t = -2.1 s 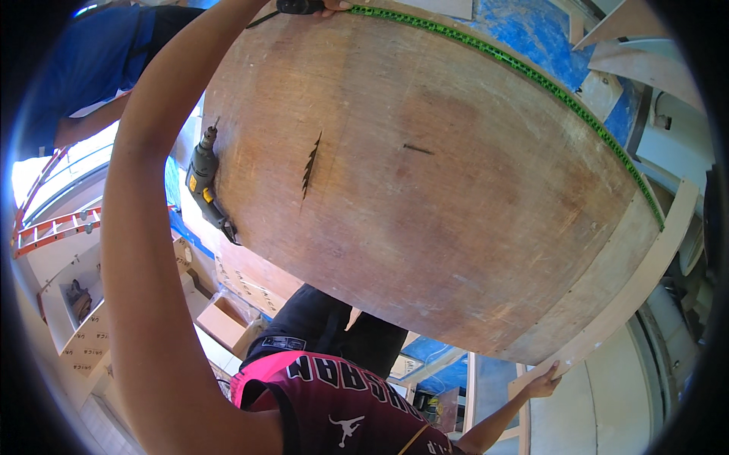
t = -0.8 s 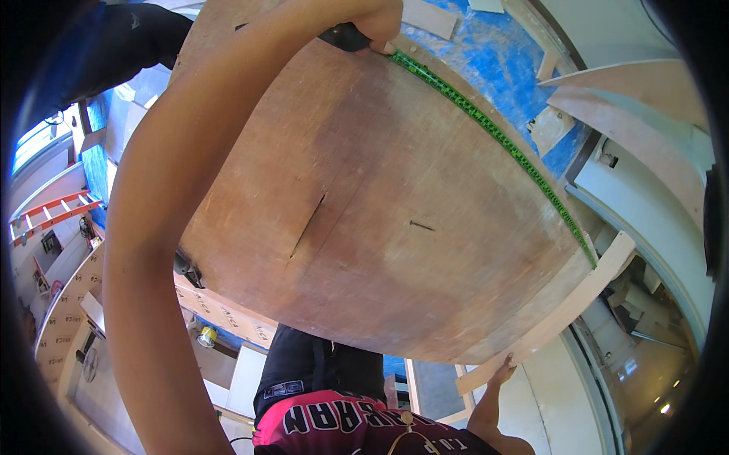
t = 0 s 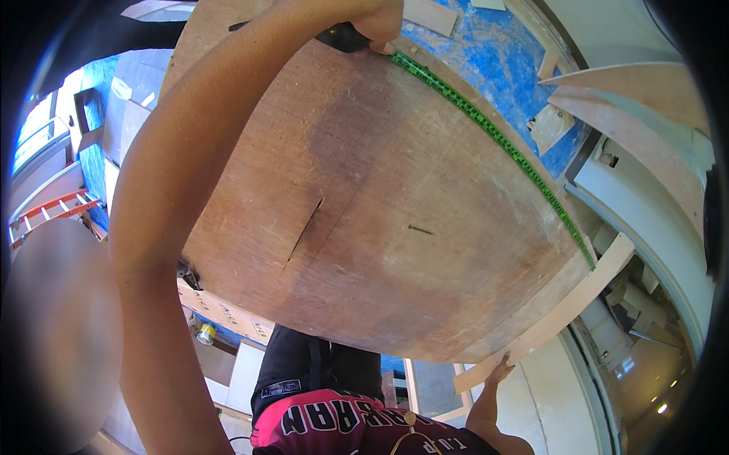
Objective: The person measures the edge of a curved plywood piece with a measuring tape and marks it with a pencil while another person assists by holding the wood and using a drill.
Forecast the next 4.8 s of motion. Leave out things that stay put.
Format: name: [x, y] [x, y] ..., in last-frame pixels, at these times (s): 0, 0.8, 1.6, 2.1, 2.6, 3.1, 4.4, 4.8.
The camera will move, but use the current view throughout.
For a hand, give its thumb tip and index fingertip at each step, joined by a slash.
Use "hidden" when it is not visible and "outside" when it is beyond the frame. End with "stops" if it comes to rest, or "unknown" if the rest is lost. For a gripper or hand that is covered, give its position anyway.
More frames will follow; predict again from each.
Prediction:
green tape measure with black case: [496, 133] [493, 127] [381, 290] [384, 333] [340, 311] [348, 306] [352, 310] [378, 310]
long pale wooden strip: [564, 315] [563, 321] [442, 399] stops
left hand: [386, 49]/[354, 31] [323, 26]/[308, 23] [212, 299]/[196, 305] [221, 281]/[206, 286] [245, 291]/[230, 288] [247, 290]/[234, 287] [249, 285]/[236, 277] [231, 286]/[218, 285]
right hand: [509, 351]/[513, 356] [508, 348]/[516, 357] [443, 374]/[444, 355] [452, 351]/[449, 347] [461, 350]/[462, 346] [468, 347]/[469, 344] [465, 351]/[475, 351] [490, 367]/[503, 375]

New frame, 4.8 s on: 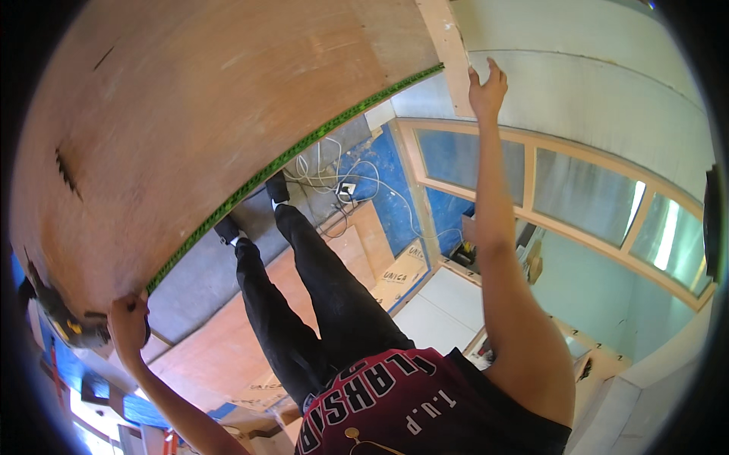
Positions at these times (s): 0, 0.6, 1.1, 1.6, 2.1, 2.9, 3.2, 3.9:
green tape measure with black case: [285, 157] [283, 166] [246, 195] [232, 205] [216, 217] [209, 231] [225, 206] [281, 165]
long pale wooden strip: [444, 34] [445, 38] outside outside outside outside outside [433, 11]
left hand: [142, 296]/[142, 311] [137, 307]/[138, 321] [146, 298]/[146, 314] [147, 288]/[147, 306] [146, 281]/[140, 289] [138, 288]/[137, 284] [143, 279]/[140, 292] [142, 306]/[145, 311]
right hand: [467, 69]/[488, 59] [440, 67]/[463, 68] [449, 67]/[470, 63] [456, 69]/[468, 59] [459, 67]/[468, 56] [462, 67]/[469, 52] [457, 72]/[473, 60] [442, 73]/[454, 63]

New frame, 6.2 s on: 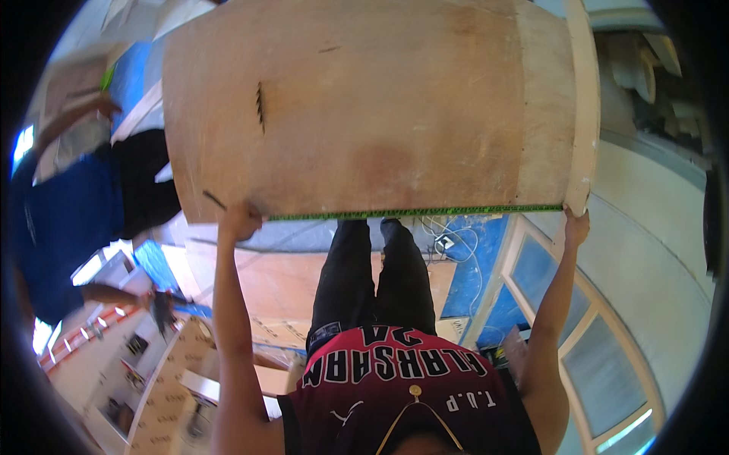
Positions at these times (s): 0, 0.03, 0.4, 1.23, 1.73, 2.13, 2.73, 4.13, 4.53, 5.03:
green tape measure with black case: [404, 213] [405, 213] [419, 223] [415, 226] [413, 227] [406, 222] [405, 202] [337, 213] [344, 221] [346, 219]
long pale wooden strip: [585, 102] [585, 103] [581, 121] [575, 172] [573, 198] [578, 185] [573, 201] [582, 134] stops
left hand: [258, 223]/[255, 226] [257, 223]/[254, 227] [259, 228]/[253, 232] [260, 224]/[251, 232] [260, 228]/[252, 237] [258, 223]/[250, 232] [256, 213]/[245, 225] [267, 211]/[255, 210] [259, 212]/[250, 213] [263, 208]/[258, 211]
right hand: [564, 202]/[580, 203] [563, 202]/[579, 203] [562, 205]/[581, 209] [570, 203]/[583, 213] [571, 207]/[584, 214] [563, 205]/[580, 210] [562, 201]/[582, 202] [382, 207]/[368, 198] [311, 223]/[289, 215] [316, 219]/[295, 211]

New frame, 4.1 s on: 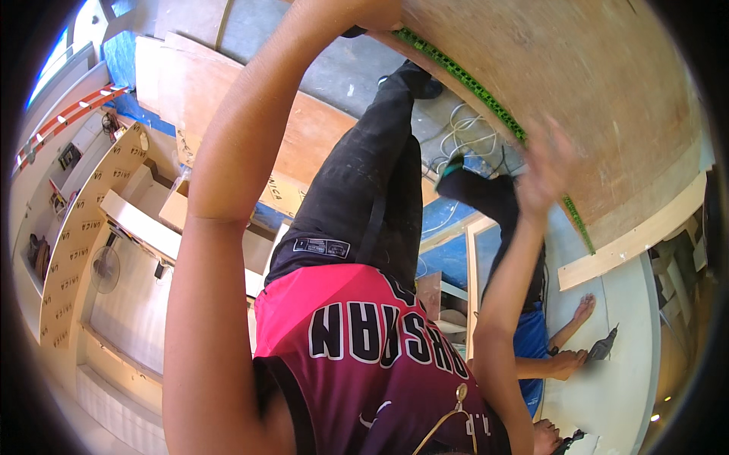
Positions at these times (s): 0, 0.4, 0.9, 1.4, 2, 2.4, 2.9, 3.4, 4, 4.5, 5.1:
green tape measure with black case: [499, 111] [525, 139] [526, 138] [526, 138] [528, 138] [527, 139] [530, 133] [536, 158] [535, 149] [530, 142] [519, 131]
left hand: [388, 23]/[361, 9] [383, 16]/[357, 8] [393, 16]/[372, 13] [399, 19]/[366, 9] [400, 21]/[364, 8] [392, 19]/[363, 11] [383, 14]/[342, 10] [371, 13]/[337, 12] stops
right hand: [532, 144]/[531, 124] [445, 88]/[434, 56] [454, 88]/[442, 57] [448, 83]/[436, 52] [450, 84]/[439, 51] [449, 87]/[437, 56] [425, 77]/[431, 36] [418, 75]/[420, 43] [420, 74]/[426, 46] [422, 71]/[426, 43] [378, 142]/[394, 129]

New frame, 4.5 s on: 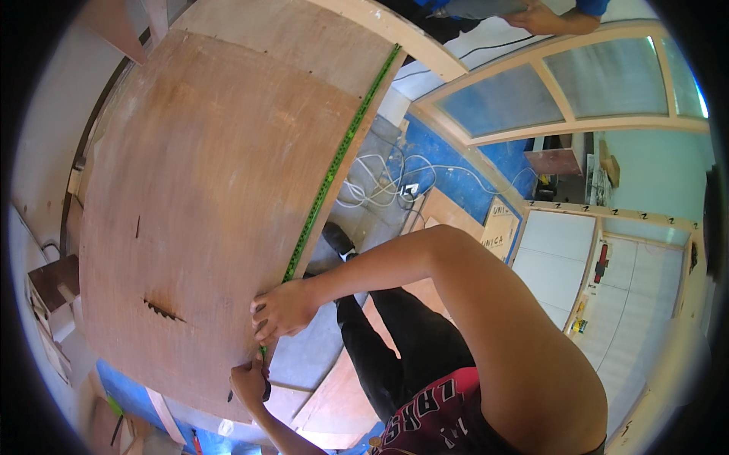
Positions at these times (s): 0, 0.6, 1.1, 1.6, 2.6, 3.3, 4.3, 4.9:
green tape measure with black case: [319, 202] [315, 212] [316, 233] [319, 211] [300, 261] [301, 258] [316, 224] [320, 192]
right hand: [283, 340]/[265, 344] [331, 362]/[318, 358] [434, 364]/[421, 375] [385, 194]/[383, 181] [353, 127]/[373, 109] [355, 127]/[368, 107] [349, 142]/[366, 121] [340, 153]/[356, 129]

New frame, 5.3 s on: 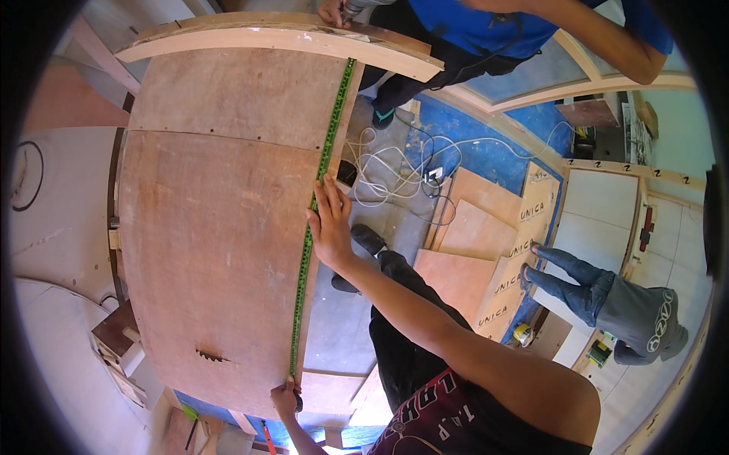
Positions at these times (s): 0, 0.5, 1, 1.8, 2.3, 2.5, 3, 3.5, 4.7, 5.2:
green tape measure with black case: [310, 233] [313, 234] [310, 248] [310, 250] [312, 249] [312, 252] [312, 251] [314, 252] [325, 261] [324, 269]
right hand: [310, 211]/[319, 182] [313, 208]/[321, 181] [342, 110]/[348, 86] [353, 67]/[356, 53] [356, 63]/[359, 51] [356, 63]/[360, 52] [359, 63]/[360, 52] [364, 63]/[369, 58] [371, 21]/[372, 23] [360, 35]/[366, 32]

